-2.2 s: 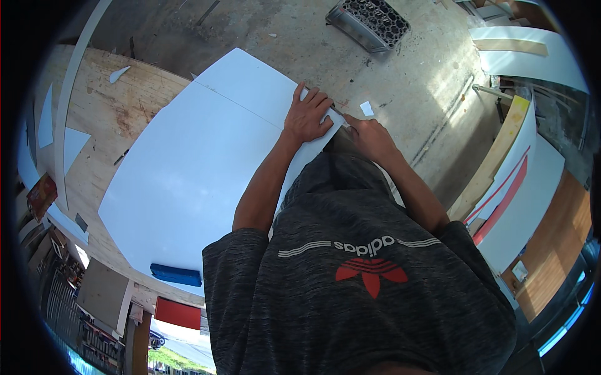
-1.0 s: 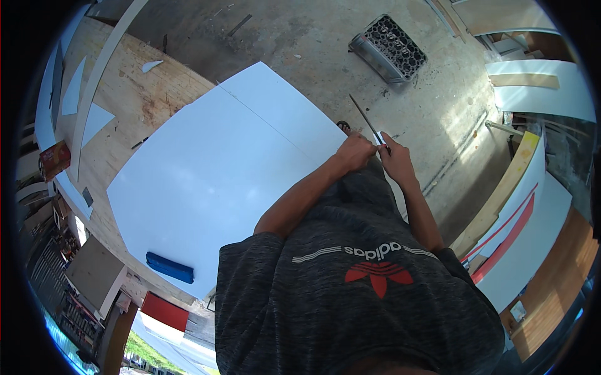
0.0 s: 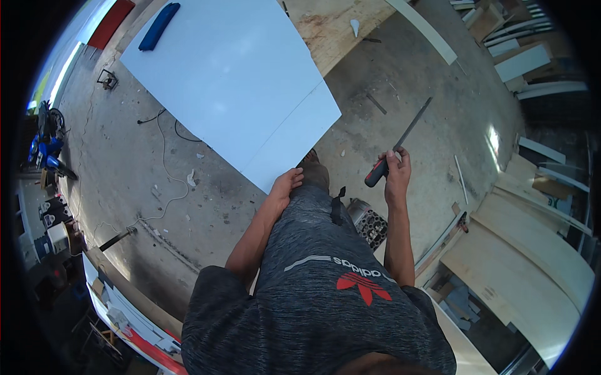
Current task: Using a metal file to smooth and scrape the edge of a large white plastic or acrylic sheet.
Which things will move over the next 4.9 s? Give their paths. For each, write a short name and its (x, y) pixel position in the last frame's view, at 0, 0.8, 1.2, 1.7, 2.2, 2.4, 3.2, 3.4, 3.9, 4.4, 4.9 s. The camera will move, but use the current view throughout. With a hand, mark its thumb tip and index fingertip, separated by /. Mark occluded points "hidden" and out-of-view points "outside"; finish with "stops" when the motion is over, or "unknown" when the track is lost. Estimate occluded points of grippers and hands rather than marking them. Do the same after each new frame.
metal file with red and black handle: (400, 142) (306, 146) (303, 132) (304, 123) (310, 107) (319, 105) (321, 99) (319, 97) (322, 94) (321, 95) (312, 113)
left hand: (298, 169)/(300, 170) (310, 181)/(305, 167) (290, 169)/(286, 157) (290, 148)/(288, 138) (298, 132)/(295, 123) (304, 130)/(302, 121) (306, 122)/(303, 111) (305, 118)/(303, 108) (309, 117)/(308, 106) (309, 117)/(307, 107) (328, 126)/(324, 134)
right hand: (390, 152)/(388, 149) (323, 123)/(310, 129) (317, 122)/(306, 131) (317, 114)/(309, 122) (327, 99)/(315, 107) (331, 96)/(321, 103) (337, 92)/(327, 98) (338, 91)/(328, 97) (340, 88)/(330, 93) (340, 87)/(331, 92) (336, 90)/(324, 95)

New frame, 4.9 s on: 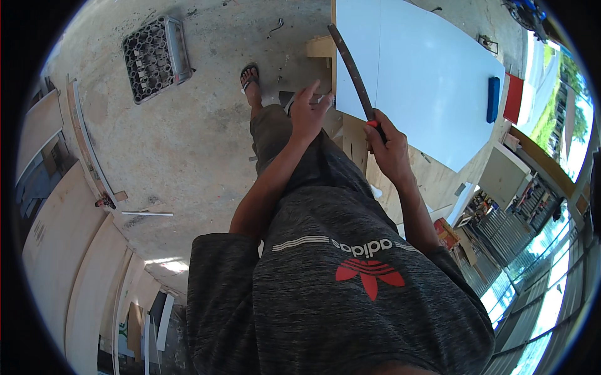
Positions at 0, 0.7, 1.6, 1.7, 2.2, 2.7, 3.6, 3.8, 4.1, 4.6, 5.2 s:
metal file with red and black handle: (362, 91) (341, 78) (340, 102) (344, 101) (343, 89) outside (377, 0) outside outside outside (457, 61)
left hand: (318, 94)/(310, 84) (337, 103)/(331, 94) (309, 90)/(344, 104) (307, 92)/(337, 106) (254, 104)/(269, 105) (207, 100)/(216, 101) outside outside outside outside (467, 42)/(459, 41)
right hand: (364, 130)/(365, 115) (359, 102)/(353, 84) (363, 115)/(355, 105) (363, 116)/(358, 106) (360, 107)/(356, 101) (334, 5)/outside outside/(357, 8) outside/(356, 6) outside outside (452, 43)/(448, 47)

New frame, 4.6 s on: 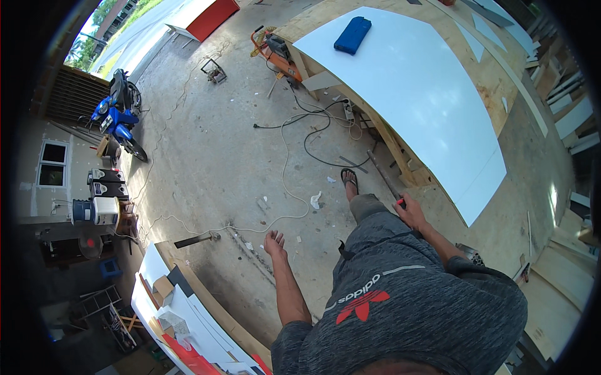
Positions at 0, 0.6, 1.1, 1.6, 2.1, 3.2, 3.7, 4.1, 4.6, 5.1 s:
metal file with red and black handle: (387, 182) (390, 100) (361, 77) (318, 51) (319, 59) (322, 66) (324, 64) (329, 68) (332, 71) (335, 77)
left hand: (270, 231)/(272, 229) (315, 92)/(316, 95) (324, 68)/(311, 68) (324, 73)/(309, 67) (300, 68)/(310, 69) (315, 74)/(321, 74) (317, 74)/(323, 75) (321, 78)/(327, 79) (324, 80)/(329, 80) (325, 82)/(332, 82)
right hand: (392, 206)/(396, 197) (389, 119)/(391, 117) (366, 88)/(369, 88) (328, 56)/(330, 54) (320, 51)/(318, 52) (319, 55)/(320, 57) (320, 53)/(321, 55) (325, 57)/(325, 59) (330, 60)/(330, 61) (335, 68)/(335, 69)

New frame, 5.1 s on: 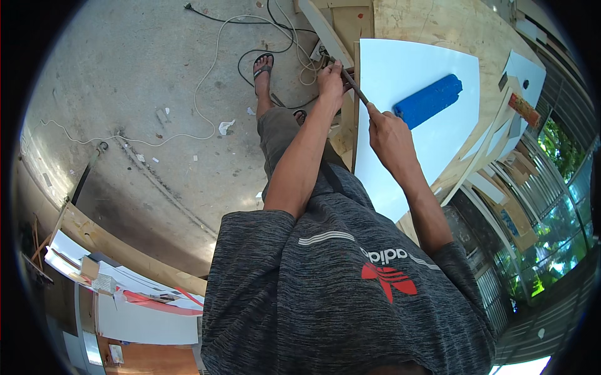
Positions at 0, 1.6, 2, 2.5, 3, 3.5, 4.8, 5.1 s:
metal file with red and black handle: (359, 93) (359, 110) (360, 113) (355, 111) (353, 117) (354, 128) (356, 132) (361, 138)
left hand: (337, 58)/(344, 65) (337, 76)/(344, 81) (336, 73)/(343, 79) (337, 74)/(343, 79) (337, 81)/(343, 85) (338, 90)/(345, 95) (339, 93)/(343, 97) (342, 97)/(347, 101)
right hand: (375, 119)/(372, 105) (377, 137)/(375, 124) (372, 141)/(370, 125) (365, 143)/(364, 126) (363, 151)/(362, 134) (365, 164)/(364, 144) (367, 167)/(366, 150) (371, 171)/(370, 155)

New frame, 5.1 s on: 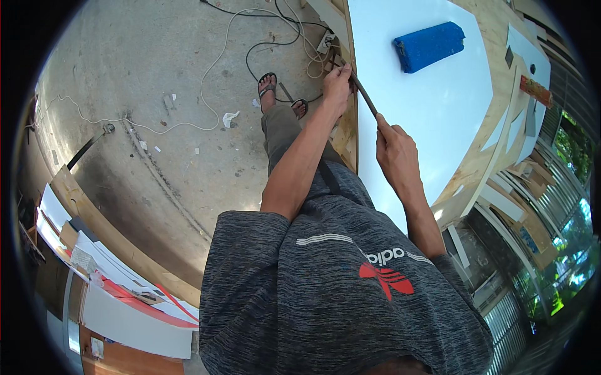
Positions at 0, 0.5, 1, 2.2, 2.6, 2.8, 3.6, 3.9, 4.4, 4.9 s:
metal file with red and black handle: (368, 101) (371, 109) (369, 109) (370, 134) (367, 138) (362, 139) (366, 148) (360, 152) (361, 160) (365, 174)
left hand: (346, 62)/(352, 68) (351, 73)/(358, 79) (351, 73)/(359, 78) (352, 98)/(360, 102) (350, 103)/(358, 110) (348, 104)/(357, 109) (350, 113)/(357, 116) (349, 119)/(357, 123) (348, 127)/(355, 134) (352, 138)/(360, 142)
right hand: (380, 133)/(378, 115) (381, 143)/(379, 124) (380, 143)/(378, 126) (378, 167)/(377, 149) (375, 171)/(374, 154) (371, 172)/(370, 155) (372, 182)/(371, 166) (367, 184)/(367, 168) (367, 191)/(367, 176) (371, 202)/(370, 187)

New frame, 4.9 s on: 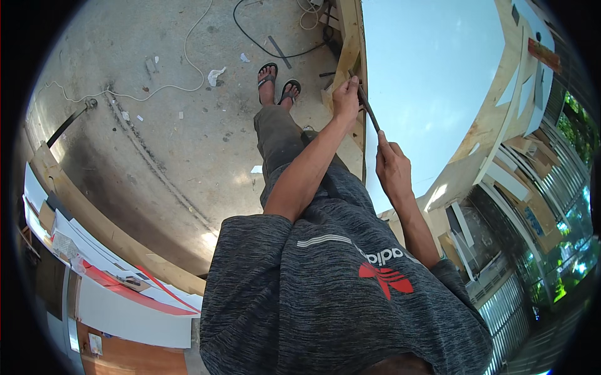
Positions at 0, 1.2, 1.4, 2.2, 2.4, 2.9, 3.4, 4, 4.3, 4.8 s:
metal file with red and black handle: (371, 114) (365, 132) (364, 128) (370, 139) (367, 134) (366, 141) (365, 149) (378, 129) (372, 130) (372, 141)
left hand: (353, 76)/(362, 82) (350, 95)/(360, 102) (350, 93)/(360, 99) (356, 102)/(365, 108) (353, 97)/(363, 102) (354, 103)/(363, 110) (351, 113)/(360, 117) (353, 88)/(358, 91) (352, 93)/(360, 96) (357, 109)/(364, 114)
right hand: (380, 146)/(379, 128) (372, 162)/(371, 145) (372, 162)/(372, 146) (375, 172)/(375, 155) (373, 166)/(373, 150) (372, 171)/(371, 156) (369, 176)/(369, 163) (388, 162)/(386, 150) (382, 158)/(380, 145) (385, 171)/(382, 156)

